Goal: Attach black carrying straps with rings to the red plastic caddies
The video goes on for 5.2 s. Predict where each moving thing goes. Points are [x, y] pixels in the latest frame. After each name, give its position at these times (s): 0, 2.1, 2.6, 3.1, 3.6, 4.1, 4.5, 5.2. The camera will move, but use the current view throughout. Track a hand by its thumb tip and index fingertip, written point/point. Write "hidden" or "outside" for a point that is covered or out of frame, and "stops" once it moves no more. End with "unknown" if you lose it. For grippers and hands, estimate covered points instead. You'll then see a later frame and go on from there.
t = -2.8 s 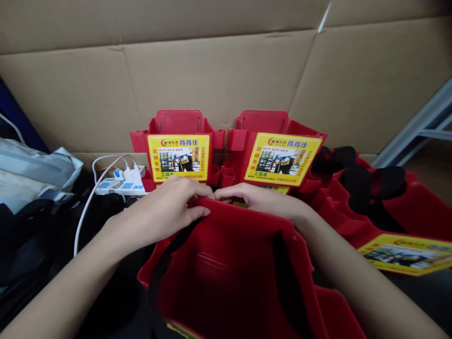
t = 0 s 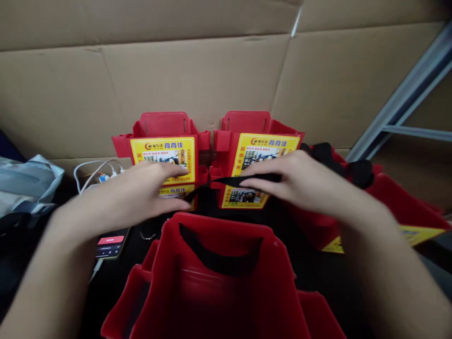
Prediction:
black strap with metal rings: [222, 182] [216, 220] [215, 220] [207, 179] [181, 135] [137, 136] [199, 179] [210, 188]
left hand: [188, 202]/[191, 174] [203, 248]/[215, 241] [204, 255]/[210, 246] [218, 197]/[213, 183] [175, 137]/[173, 128] [147, 125]/[148, 115] [214, 185]/[214, 179] [218, 193]/[211, 198]

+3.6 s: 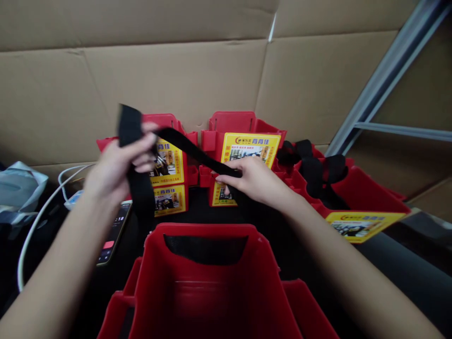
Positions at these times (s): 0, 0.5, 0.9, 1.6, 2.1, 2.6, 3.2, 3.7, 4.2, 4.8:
black strap with metal rings: [166, 137] [121, 140] [186, 179] [198, 187] [192, 179] [194, 180] [193, 184] [216, 189] [206, 193] [198, 188]
left hand: [159, 139]/[157, 130] [130, 129]/[132, 119] [200, 184]/[201, 178] [205, 191]/[199, 197] [202, 176]/[191, 184] [206, 186]/[198, 191] [205, 190]/[197, 195] [188, 158]/[194, 175] [207, 190]/[196, 186] [199, 180]/[197, 180]
right hand: [219, 178]/[218, 180] [235, 203]/[218, 175] [204, 199]/[189, 182] [216, 188]/[199, 178] [206, 192]/[204, 189] [208, 179]/[203, 177] [206, 192]/[203, 190] [207, 175]/[209, 182] [205, 176]/[204, 184] [201, 181]/[201, 176]

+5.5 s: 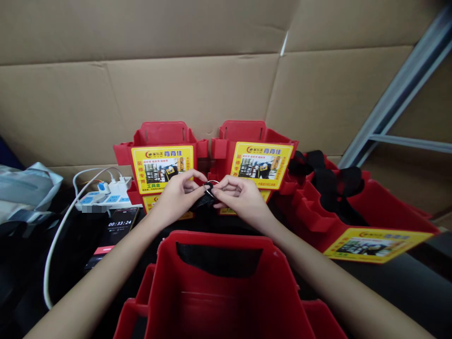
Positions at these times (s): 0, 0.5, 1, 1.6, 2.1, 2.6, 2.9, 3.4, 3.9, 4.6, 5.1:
black strap with metal rings: [207, 198] [207, 195] [207, 197] [209, 194] [209, 201] [209, 198] [206, 196] [216, 185] [201, 195] [202, 194] [210, 199]
left hand: [208, 187]/[207, 183] [212, 192]/[207, 185] [212, 190]/[204, 185] [202, 196]/[205, 187] [203, 201]/[211, 194] [201, 196]/[216, 193] [193, 193]/[207, 189] [190, 192]/[209, 184] [190, 197]/[195, 184] [200, 193]/[200, 186] [207, 199]/[210, 188]
right hand: [211, 190]/[216, 191] [210, 196]/[215, 189] [212, 197]/[216, 195] [214, 192]/[225, 190] [214, 203]/[211, 192] [214, 199]/[209, 189] [218, 191]/[216, 185] [251, 167]/[242, 156] [215, 194]/[208, 179] [212, 197]/[207, 185] [206, 204]/[205, 192]

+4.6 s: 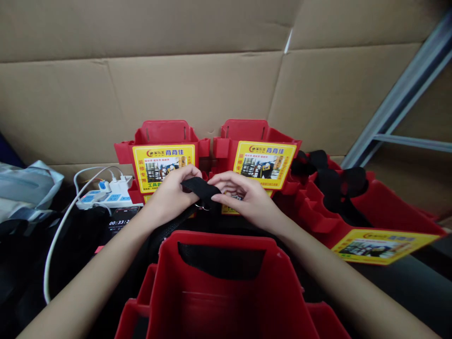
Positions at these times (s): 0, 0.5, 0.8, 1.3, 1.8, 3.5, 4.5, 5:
red plastic caddy with yellow label: [221, 292] [221, 292] [221, 292] [221, 292] [221, 292] [221, 292] [221, 292] [218, 313]
black strap with metal rings: [203, 193] [211, 199] [215, 201] [220, 198] [210, 190] [233, 285] [219, 274] [218, 272]
left hand: [202, 192]/[202, 185] [209, 199]/[212, 188] [206, 199]/[207, 192] [219, 204]/[212, 200] [201, 187]/[195, 180] [138, 231]/[145, 225] outside [185, 288]/[207, 281]
right hand: [214, 197]/[209, 185] [208, 203]/[207, 192] [214, 203]/[204, 201] [216, 199]/[220, 197] [222, 194]/[216, 185] [315, 233]/[308, 242] outside/[221, 300] outside

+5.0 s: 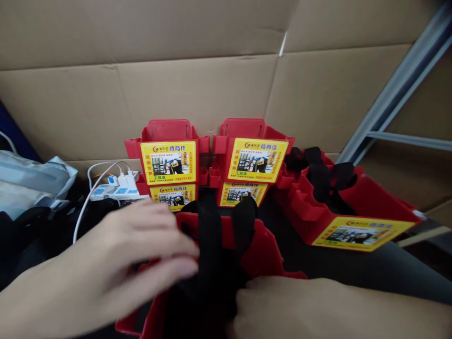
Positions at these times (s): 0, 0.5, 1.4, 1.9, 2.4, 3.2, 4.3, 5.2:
red plastic caddy with yellow label: [215, 282] [216, 276] [216, 268] [246, 258] [428, 88] [343, 136] [337, 141] [337, 141]
black strap with metal rings: [215, 250] [215, 239] [215, 239] [244, 212] outside [344, 106] [337, 119] [337, 119]
left hand: [188, 245]/[204, 243] [179, 238]/[187, 229] [166, 304]/[156, 212] [183, 298]/[182, 223] [193, 296]/[205, 255] [194, 287]/[205, 258] [194, 255]/[203, 230] unknown
right hand: [245, 326]/outside [281, 252]/[255, 250] [266, 307]/[250, 259] [305, 301]/[313, 305] outside [383, 140]/[378, 135] [213, 257]/[200, 236] [213, 257]/[200, 241]

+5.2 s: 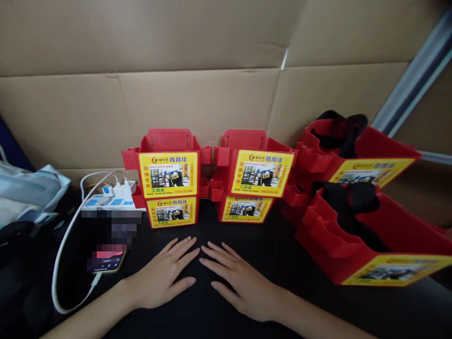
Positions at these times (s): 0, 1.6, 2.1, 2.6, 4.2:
red plastic caddy with yellow label: [254, 163] [254, 163] [255, 154] [229, 226] [211, 277]

